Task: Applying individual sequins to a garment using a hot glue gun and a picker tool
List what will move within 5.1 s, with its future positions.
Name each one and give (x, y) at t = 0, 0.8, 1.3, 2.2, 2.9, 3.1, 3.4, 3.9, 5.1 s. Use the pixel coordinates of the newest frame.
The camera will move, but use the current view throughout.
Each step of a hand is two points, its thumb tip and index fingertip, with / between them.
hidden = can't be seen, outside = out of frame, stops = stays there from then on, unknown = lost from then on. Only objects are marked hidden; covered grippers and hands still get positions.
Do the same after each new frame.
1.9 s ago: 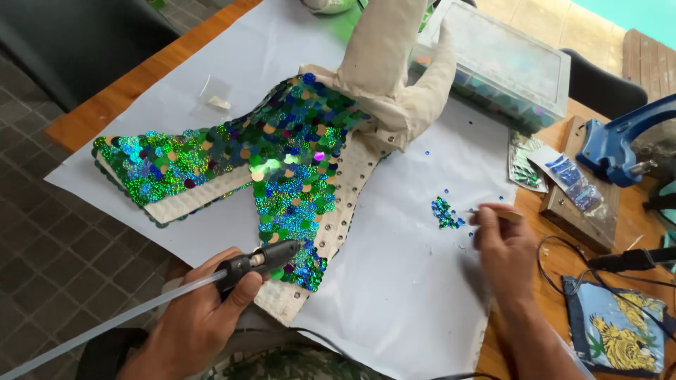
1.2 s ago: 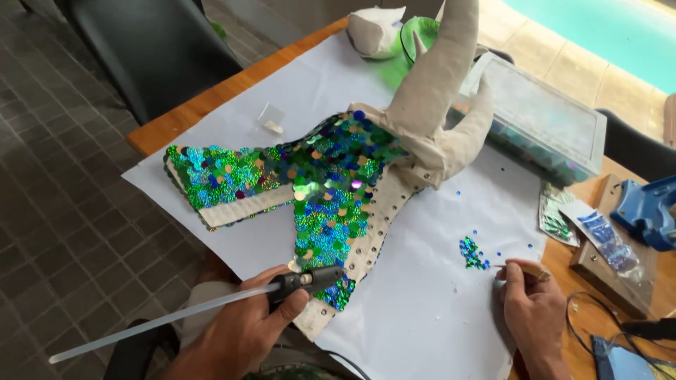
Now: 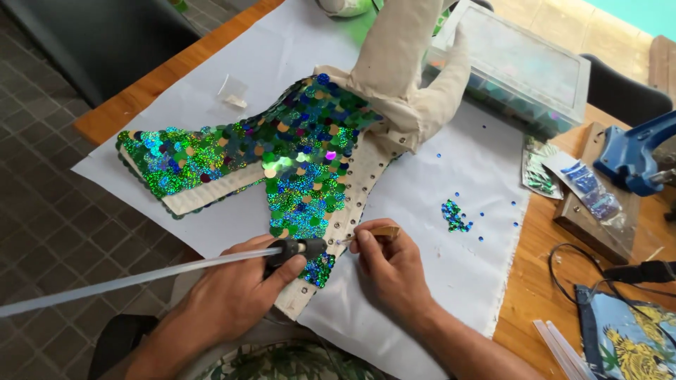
black hot glue gun with glue stick: (293, 250) (294, 253) (284, 251) (274, 254) (282, 257) (289, 256) (294, 253) stops
wooden-handled sequin picker tool: (376, 233) (364, 239) (353, 242) (511, 239) (492, 236) (452, 243) (381, 244) (377, 244) (369, 247)
left hand: (303, 257)/(290, 266) (304, 259)/(294, 259) (290, 257)/(280, 266) (273, 263)/(279, 275) (282, 264)/(278, 271) (294, 262)/(283, 274) (303, 259)/(297, 270) (308, 266)/(289, 276) (306, 264)/(296, 272)
right hand: (363, 232)/(355, 233) (352, 240)/(344, 239) (343, 246)/(336, 241) (496, 231)/(491, 234) (480, 230)/(474, 232) (440, 241)/(437, 240) (367, 245)/(362, 243) (365, 243)/(360, 242) (356, 248)/(350, 245)

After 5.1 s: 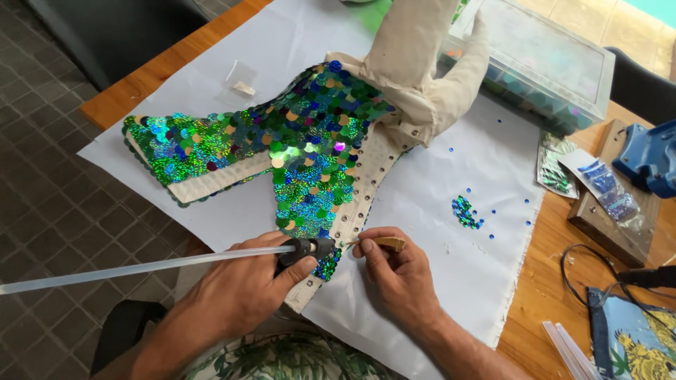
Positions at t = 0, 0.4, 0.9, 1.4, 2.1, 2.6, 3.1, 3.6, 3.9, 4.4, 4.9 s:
black hot glue gun with glue stick: (304, 249) (309, 253) (292, 250) (285, 257) (271, 250) (274, 250) (281, 249) (309, 246) (312, 249) (313, 251) (298, 254)
wooden-handled sequin picker tool: (379, 242) (376, 243) (366, 246) (364, 244) (492, 223) (533, 219) (533, 221) (392, 237) (391, 240) (385, 242) (372, 247)
left hand: (315, 257)/(304, 265) (320, 264)/(295, 267) (297, 260)/(283, 271) (290, 265)/(278, 279) (272, 263)/(280, 269) (275, 262)/(280, 274) (281, 260)/(276, 269) (316, 255)/(307, 247) (320, 260)/(312, 249) (322, 261)/(316, 258) (303, 263)/(287, 278)
right hand: (365, 242)/(359, 239) (365, 244)/(358, 239) (355, 249)/(347, 243) (353, 248)/(344, 243) (479, 222)/(473, 219) (525, 213)/(521, 211) (524, 214)/(516, 213) (382, 236)/(375, 235) (379, 238)/(371, 237) (374, 242)/(367, 238) (361, 249)/(355, 242)

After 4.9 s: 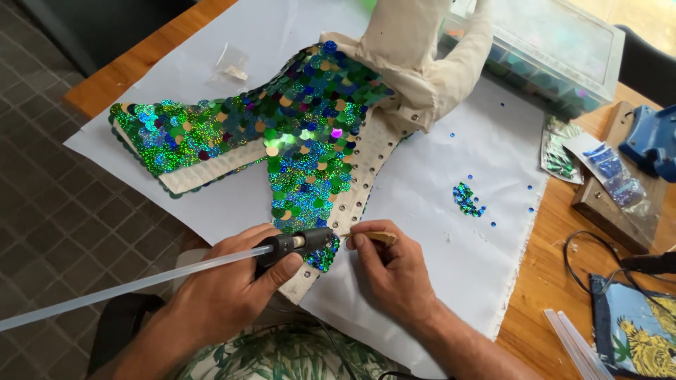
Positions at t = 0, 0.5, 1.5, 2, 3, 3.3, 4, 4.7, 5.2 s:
black hot glue gun with glue stick: (293, 244) (282, 239) (280, 237) (302, 232) (298, 233) (286, 232) (273, 232) (283, 238) (287, 238)
wooden-handled sequin picker tool: (370, 236) (400, 225) (527, 214) (389, 214) (375, 221) (366, 223) (526, 210) (521, 212) (457, 214)
left hand: (298, 254)/(282, 268) (284, 249)/(277, 264) (281, 248)/(277, 253) (312, 241)/(299, 235) (303, 241)/(286, 251) (288, 241)/(277, 255) (272, 246)/(283, 254) (282, 250)/(284, 256) (291, 247)/(290, 247)
right hand: (358, 238)/(352, 231) (390, 224)/(383, 222) (521, 201)/(506, 215) (380, 210)/(371, 222) (362, 218)/(353, 226) (354, 221)/(346, 226) (519, 198)/(510, 206) (514, 200)/(508, 207) (447, 206)/(432, 226)

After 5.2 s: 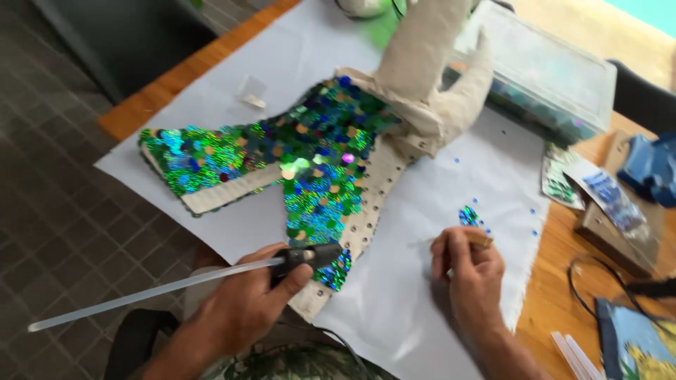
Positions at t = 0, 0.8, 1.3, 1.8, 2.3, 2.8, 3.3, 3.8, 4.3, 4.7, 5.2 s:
black hot glue gun with glue stick: (303, 258) (318, 257) (322, 257) (318, 260) (304, 259) (298, 260) (296, 261) (304, 265) (304, 273) stops
wooden-handled sequin picker tool: (465, 237) (398, 243) (394, 243) (389, 247) (378, 250) (385, 248) (497, 223) (522, 234) stops
left hand: (308, 266)/(304, 267) (327, 264)/(311, 248) (331, 267)/(311, 254) (325, 270)/(308, 280) (309, 266)/(292, 283) (304, 267)/(292, 280) (296, 269)/(298, 271) (300, 274)/(308, 274) (301, 282)/(312, 277) (299, 282)/(309, 287) (297, 280)/(304, 288)
right hand: (454, 229)/(440, 249) (388, 239)/(383, 248) (383, 239)/(377, 247) (378, 242)/(368, 249) (368, 249)/(362, 247) (377, 245)/(367, 247) (481, 220)/(478, 220) (510, 227)/(503, 230) stops

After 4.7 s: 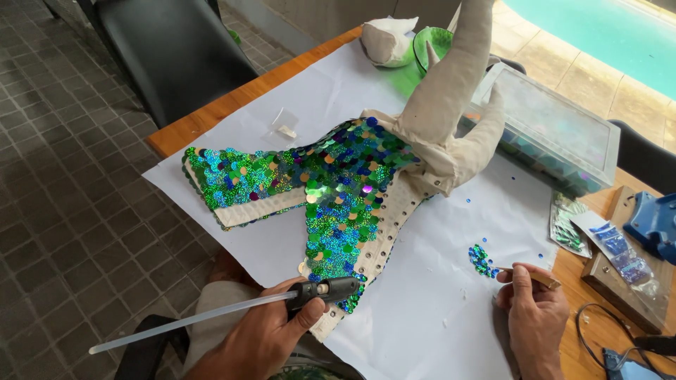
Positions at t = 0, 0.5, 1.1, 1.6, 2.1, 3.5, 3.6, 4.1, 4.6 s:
black hot glue gun with glue stick: (320, 291) (318, 288) (315, 288) (310, 285) (310, 283) (339, 281) (338, 282) (339, 286) (323, 279)
wooden-handled sequin picker tool: (531, 275) (532, 276) (532, 282) (521, 277) (516, 279) (407, 281) (406, 282) (402, 283) (400, 284)
left hand: (319, 297)/(325, 305) (317, 295)/(320, 306) (315, 298)/(316, 292) (309, 294)/(317, 291) (307, 292)/(317, 287) (348, 290)/(331, 283) (347, 291)/(330, 281) (344, 297)/(320, 304) (328, 288)/(311, 301)
right hand: (519, 267)/(513, 270) (519, 267)/(515, 271) (515, 270)/(512, 270) (507, 272)/(503, 271) (502, 274)/(497, 272) (394, 280)/(390, 280) (393, 280)/(389, 280) (389, 282)/(384, 280) (386, 283)/(380, 281)

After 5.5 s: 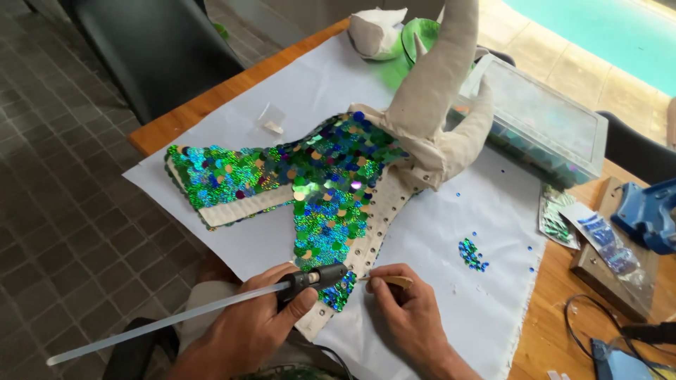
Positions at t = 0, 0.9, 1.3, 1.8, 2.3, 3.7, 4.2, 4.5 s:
black hot glue gun with glue stick: (311, 280) (309, 279) (301, 277) (301, 277) (303, 277) (294, 273) (292, 269) (308, 267)
wooden-handled sequin picker tool: (387, 280) (446, 272) (512, 262) (519, 260) (519, 261) (497, 260) (500, 262) (444, 269)
left hand: (313, 285)/(301, 299) (311, 287)/(301, 302) (302, 286)/(304, 291) (300, 284)/(306, 288) (302, 285)/(306, 282) (297, 282)/(298, 292) (292, 279)/(287, 295) (313, 274)/(302, 276)
right hand: (375, 281)/(370, 276) (432, 270)/(431, 266) (491, 256)/(501, 249) (506, 253)/(504, 252) (505, 254)/(502, 253) (482, 253)/(478, 246) (487, 255)/(485, 251) (432, 268)/(428, 264)

